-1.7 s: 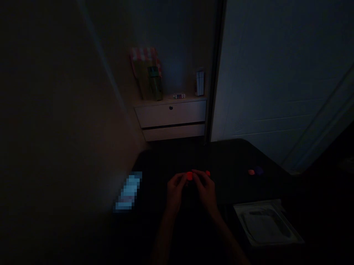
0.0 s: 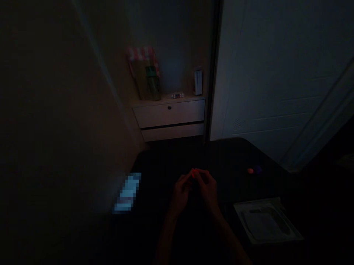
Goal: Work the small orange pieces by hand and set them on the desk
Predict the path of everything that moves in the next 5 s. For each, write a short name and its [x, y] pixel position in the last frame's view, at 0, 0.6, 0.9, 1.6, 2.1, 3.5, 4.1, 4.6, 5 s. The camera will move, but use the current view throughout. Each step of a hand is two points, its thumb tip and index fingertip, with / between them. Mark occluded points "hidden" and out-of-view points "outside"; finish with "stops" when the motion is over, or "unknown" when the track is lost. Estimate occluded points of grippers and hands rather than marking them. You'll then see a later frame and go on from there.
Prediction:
small orange clay piece: [194, 172] [194, 173] [191, 174] [186, 173] stops
left hand: [190, 186]/[194, 170] [189, 187]/[195, 172] [188, 179]/[191, 172] [185, 175]/[186, 173] stops
right hand: [195, 172]/[195, 171] [196, 172]/[194, 171] [194, 173]/[191, 171] [189, 178]/[185, 171] [188, 178]/[184, 171] [188, 179]/[185, 174] [192, 176]/[187, 172] [190, 177]/[186, 172] [189, 177]/[185, 172]

